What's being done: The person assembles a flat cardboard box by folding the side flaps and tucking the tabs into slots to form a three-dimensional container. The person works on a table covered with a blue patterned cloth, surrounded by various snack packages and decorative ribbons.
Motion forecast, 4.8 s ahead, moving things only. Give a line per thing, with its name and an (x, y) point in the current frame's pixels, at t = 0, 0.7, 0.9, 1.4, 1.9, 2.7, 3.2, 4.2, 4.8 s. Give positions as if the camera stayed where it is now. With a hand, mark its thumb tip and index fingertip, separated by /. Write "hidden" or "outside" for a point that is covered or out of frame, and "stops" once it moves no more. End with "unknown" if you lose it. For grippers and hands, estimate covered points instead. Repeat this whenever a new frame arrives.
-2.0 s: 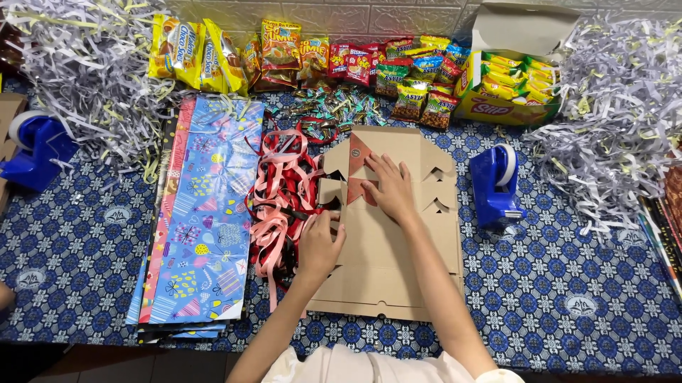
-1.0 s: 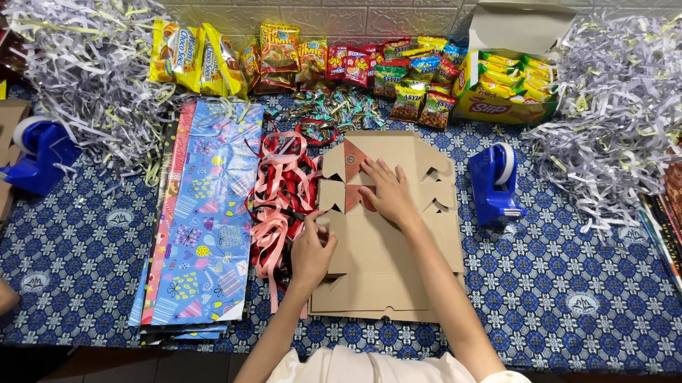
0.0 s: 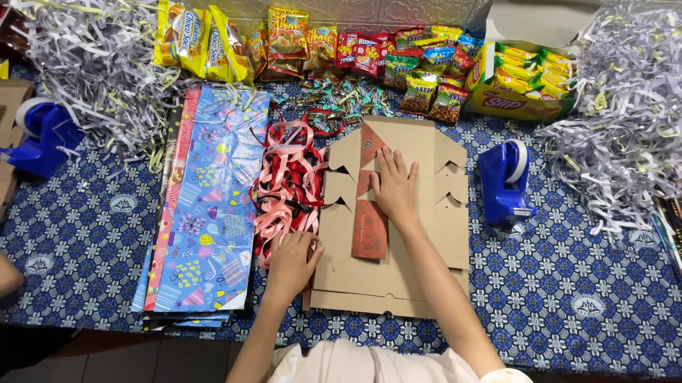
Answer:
brown cardboard box with red printed sides: (396, 214) (395, 216) (396, 216) (399, 216) (401, 217) (402, 214) (401, 213) (401, 215) (362, 186)
left hand: (323, 249)/(317, 241) (350, 275)/(353, 276) (362, 280)/(358, 263) (388, 264)/(373, 228) (386, 250)/(371, 221) (382, 235)/(370, 207) (384, 227)/(366, 199) (338, 229)/(339, 216) (330, 235)/(343, 224)
right hand: (373, 174)/(378, 152) (371, 174)/(377, 152) (371, 174)/(378, 151) (372, 172)/(367, 153) (359, 169)/(365, 143) (355, 158)/(361, 133) (351, 152)/(361, 128) (336, 182)/(343, 155) (408, 231)/(403, 214)

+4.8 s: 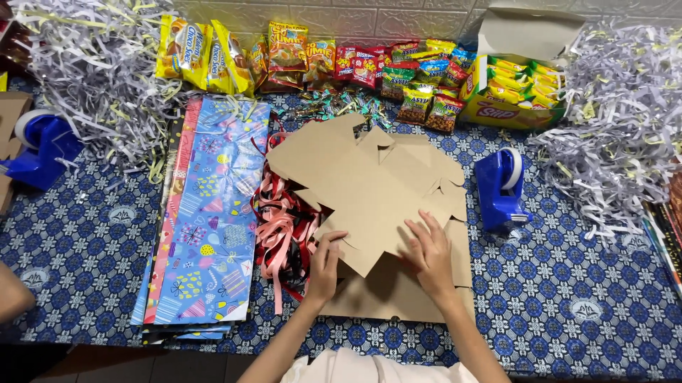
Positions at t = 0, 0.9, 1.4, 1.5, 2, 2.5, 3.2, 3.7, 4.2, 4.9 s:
brown cardboard box with red printed sides: (364, 194) (359, 199) (378, 172) (373, 161) (373, 168) (366, 173) (382, 172) (371, 168) stops
left hand: (334, 243)/(346, 232) (356, 282)/(335, 257) (375, 284)/(375, 261) (375, 283)/(377, 261) (373, 267)/(378, 255) (391, 220)/(389, 216) (395, 202)/(395, 206) (388, 196)/(387, 199) stops
right hand: (410, 238)/(405, 221) (413, 258)/(394, 253) (493, 199)/(488, 196) (496, 190)/(493, 183) (418, 210)/(408, 210) (410, 217)/(407, 215) (436, 199)/(464, 185) (435, 202)/(437, 193) (424, 198)/(424, 195) (411, 195)/(412, 191)

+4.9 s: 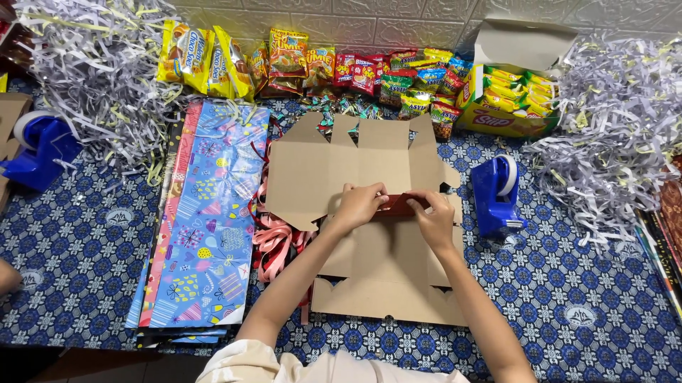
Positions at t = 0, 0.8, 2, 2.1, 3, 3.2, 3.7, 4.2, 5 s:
brown cardboard box with red printed sides: (368, 172) (367, 172) (365, 172) (366, 173) (375, 167) (380, 168) (385, 173) (391, 168) (370, 170)
left hand: (385, 200)/(386, 200) (386, 194)/(384, 202) (322, 233)/(326, 248) (330, 242)/(337, 244) (362, 238)/(353, 220) (364, 216)/(369, 197) (373, 223)/(350, 178) (391, 223)/(355, 176) (327, 192)/(331, 195)
right hand: (408, 198)/(409, 194) (402, 204)/(398, 201) (396, 203)/(399, 200) (397, 203)/(399, 199) (396, 201)/(399, 197) (403, 203)/(404, 199) (411, 206)/(409, 202) (410, 212)/(407, 207) (395, 199)/(389, 177)

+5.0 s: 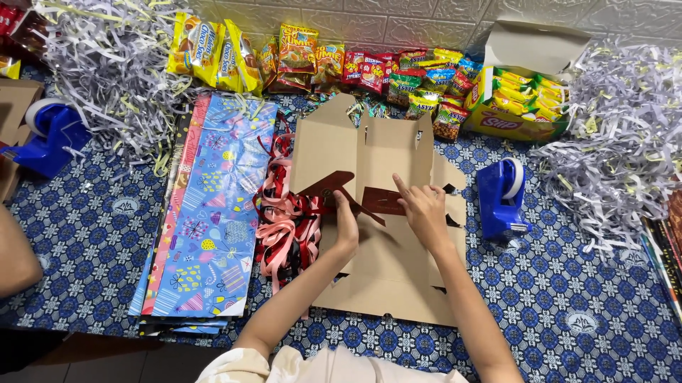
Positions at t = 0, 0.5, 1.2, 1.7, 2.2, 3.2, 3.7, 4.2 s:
left hand: (332, 191)/(336, 194) (342, 217)/(341, 216) (374, 202)/(364, 199) (384, 195)/(377, 191) (382, 192)/(376, 190) (390, 202)/(409, 189) (385, 218)/(353, 199) (378, 193)/(353, 182)
right hand: (399, 199)/(394, 178) (399, 199)/(393, 176) (397, 199)/(400, 172) (396, 199)/(399, 196) (397, 199)/(399, 195) (404, 195)/(405, 198) (395, 203)/(396, 199) (384, 213)/(386, 209)

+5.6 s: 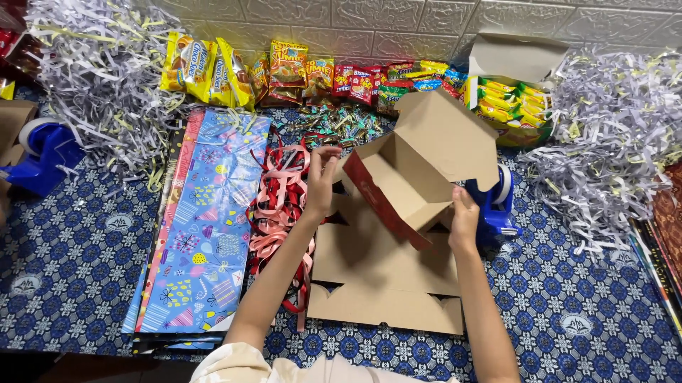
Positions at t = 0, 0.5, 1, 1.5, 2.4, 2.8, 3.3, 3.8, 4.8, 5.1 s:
left hand: (335, 157)/(338, 150) (396, 215)/(391, 208) (388, 209)/(385, 207) (388, 205)/(382, 204) (388, 203)/(383, 208) (390, 205)/(383, 212) (389, 209)/(386, 207) (375, 225)/(369, 217) (377, 200)/(363, 203) (374, 203)/(365, 201)
right hand: (456, 187)/(450, 183) (440, 214)/(449, 205) (427, 220)/(426, 209) (405, 219)/(405, 211) (405, 215)/(404, 211) (404, 213)/(400, 202) (396, 213)/(402, 210) stops

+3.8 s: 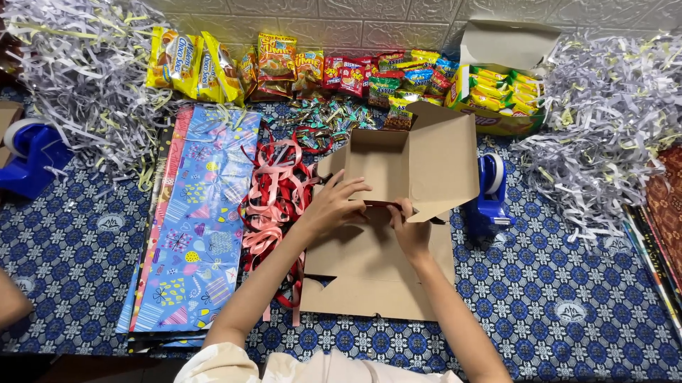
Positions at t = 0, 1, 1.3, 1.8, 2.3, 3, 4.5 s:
brown cardboard box with red printed sides: (396, 172) (395, 171) (395, 172) (395, 171) (398, 172) (395, 170) (386, 196)
left hand: (367, 218)/(360, 211) (368, 193)/(354, 197) (365, 197)/(356, 194) (367, 196)/(357, 198) (380, 208)/(373, 206) (369, 197)/(364, 195) (354, 184)/(359, 169)
right hand: (389, 206)/(394, 206) (389, 206)/(393, 207) (389, 206)/(393, 207) (389, 205)/(392, 206) (393, 203)/(391, 202) (387, 198)/(397, 203) (417, 193)/(418, 176)

